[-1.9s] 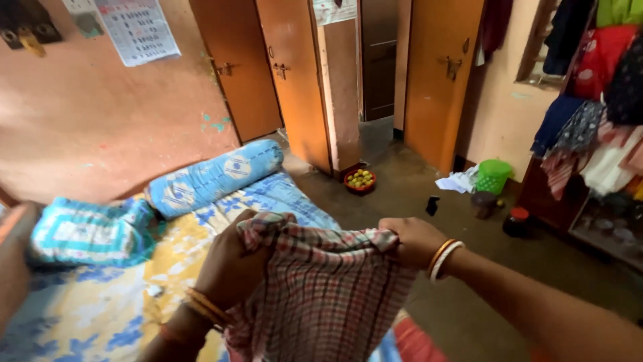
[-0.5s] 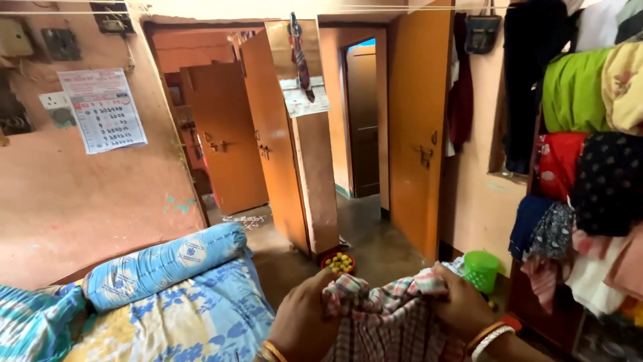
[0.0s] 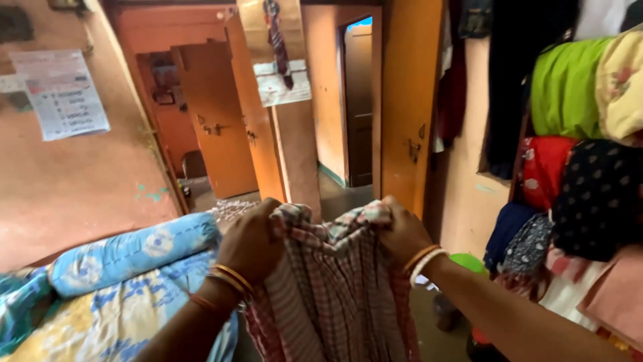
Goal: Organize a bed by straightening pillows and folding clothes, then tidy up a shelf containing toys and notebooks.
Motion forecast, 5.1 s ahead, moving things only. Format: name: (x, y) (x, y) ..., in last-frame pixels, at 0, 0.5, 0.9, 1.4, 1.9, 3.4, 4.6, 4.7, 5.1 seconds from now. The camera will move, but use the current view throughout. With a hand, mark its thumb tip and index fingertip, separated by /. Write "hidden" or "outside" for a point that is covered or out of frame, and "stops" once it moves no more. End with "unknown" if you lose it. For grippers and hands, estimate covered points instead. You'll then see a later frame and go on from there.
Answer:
red and white checked cloth: (332, 287) (385, 215) (412, 141) (471, 57) (446, 48) hidden hidden hidden hidden
left hand: (277, 225)/(278, 213) (342, 137)/(339, 133) (360, 58)/(352, 54) outside outside (390, 54)/(389, 18) (312, 264)/(262, 233) (303, 285)/(247, 259) (265, 295)/(205, 290)
right hand: (377, 223)/(380, 206) (447, 151)/(451, 134) (492, 63)/(490, 51) outside outside unknown

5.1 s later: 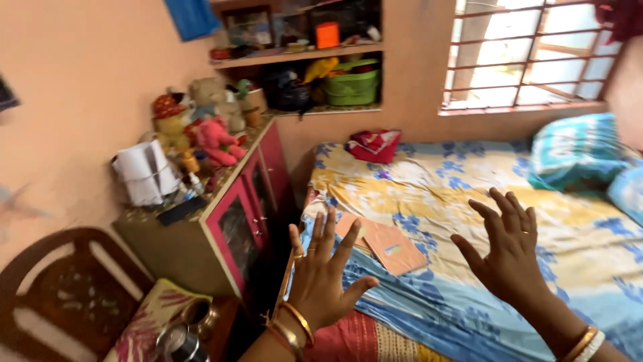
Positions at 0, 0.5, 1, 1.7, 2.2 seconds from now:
left hand: (377, 281)/(354, 220) (415, 251)/(384, 204) (386, 228)/(358, 189) (334, 204)/(320, 178) (336, 200)/(324, 177)
right hand: (456, 242)/(474, 205) (463, 217)/(470, 183) (462, 199)/(471, 170) (408, 192)/(417, 171) (407, 190)/(416, 172)

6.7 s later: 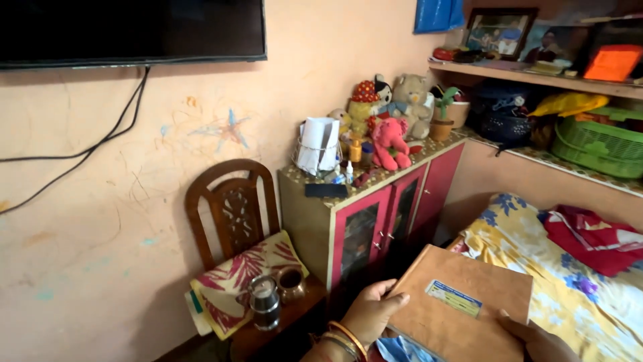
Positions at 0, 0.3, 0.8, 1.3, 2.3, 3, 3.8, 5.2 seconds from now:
brown covered notebook: (462, 305) (382, 253) (357, 232) (386, 211) (329, 146) (325, 99) (347, 103) (367, 126)
pink plush elephant: (391, 143) (391, 143) (391, 143) (391, 143) (391, 143) (391, 143) (396, 130) (416, 128)
left hand: (406, 295)/(413, 288) (339, 251)/(342, 243) (321, 239)/(325, 233) (348, 225)/(354, 221) (324, 166)/(330, 170) (318, 112)/(324, 114) (338, 115)/(342, 117) (357, 140)/(358, 142)
right hand: (555, 340)/(546, 329) (429, 266)/(428, 263) (397, 249)/(398, 254) (415, 227)/(412, 231) (357, 167)/(357, 166) (373, 150)/(391, 146) (400, 127)/(406, 126) (411, 139)/(418, 138)

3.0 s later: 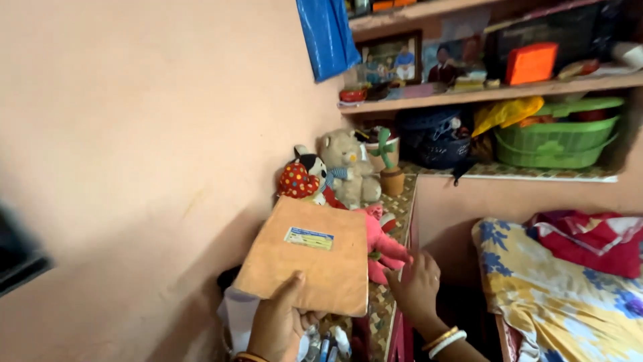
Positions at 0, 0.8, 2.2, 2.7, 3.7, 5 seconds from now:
brown covered notebook: (309, 255) (327, 236) (369, 258) (399, 296) (384, 283) (359, 278)
pink plush elephant: (382, 246) (394, 220) (389, 192) (377, 196) stops
left hand: (296, 276)/(302, 264) (321, 251)/(325, 247) (362, 270)/(358, 266) (380, 312)/(378, 310) (408, 314)/(378, 297) outside
right hand: (385, 269)/(409, 252) (398, 212)/(400, 205) (395, 209)/(398, 202) (414, 261)/(414, 262) (394, 250)/(399, 239) outside

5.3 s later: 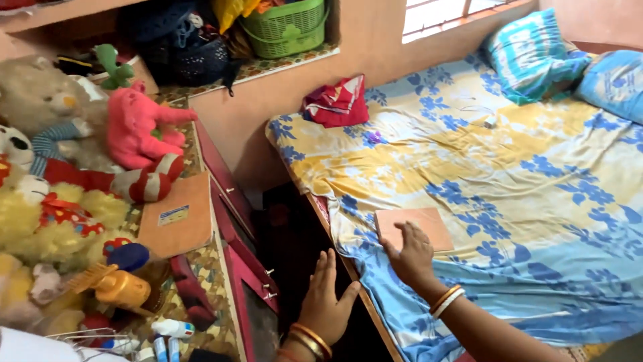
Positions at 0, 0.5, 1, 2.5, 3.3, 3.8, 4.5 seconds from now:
brown covered notebook: (414, 229) (414, 229) (413, 238) (262, 168) (160, 193) (185, 197) (160, 213)
left hand: (357, 285)/(328, 249) (389, 251)/(367, 221) (388, 230)/(371, 211) (233, 186)/(226, 169) (169, 212)/(144, 199) (176, 225)/(147, 218) (186, 231)/(161, 224)
right hand: (383, 241)/(398, 224) (439, 235)/(453, 232) (442, 250)/(460, 255) (324, 160)/(293, 165) (194, 206)/(196, 193) (223, 210)/(231, 197) (203, 249)/(210, 217)

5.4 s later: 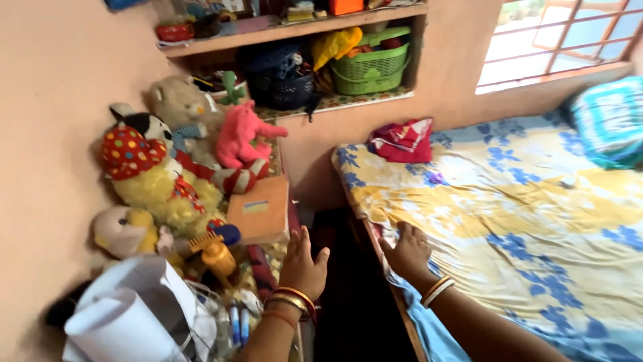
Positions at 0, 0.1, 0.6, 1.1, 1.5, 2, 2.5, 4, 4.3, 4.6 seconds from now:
left hand: (326, 250)/(301, 225) (330, 258)/(306, 231) (388, 298)/(365, 260) (594, 356)/(555, 298) outside outside outside outside (638, 206)/(606, 193) (604, 198)/(576, 185)
right hand: (381, 241)/(401, 221) (391, 245)/(415, 228) (456, 287)/(485, 275) outside outside outside outside outside outside (642, 199)/(631, 179)

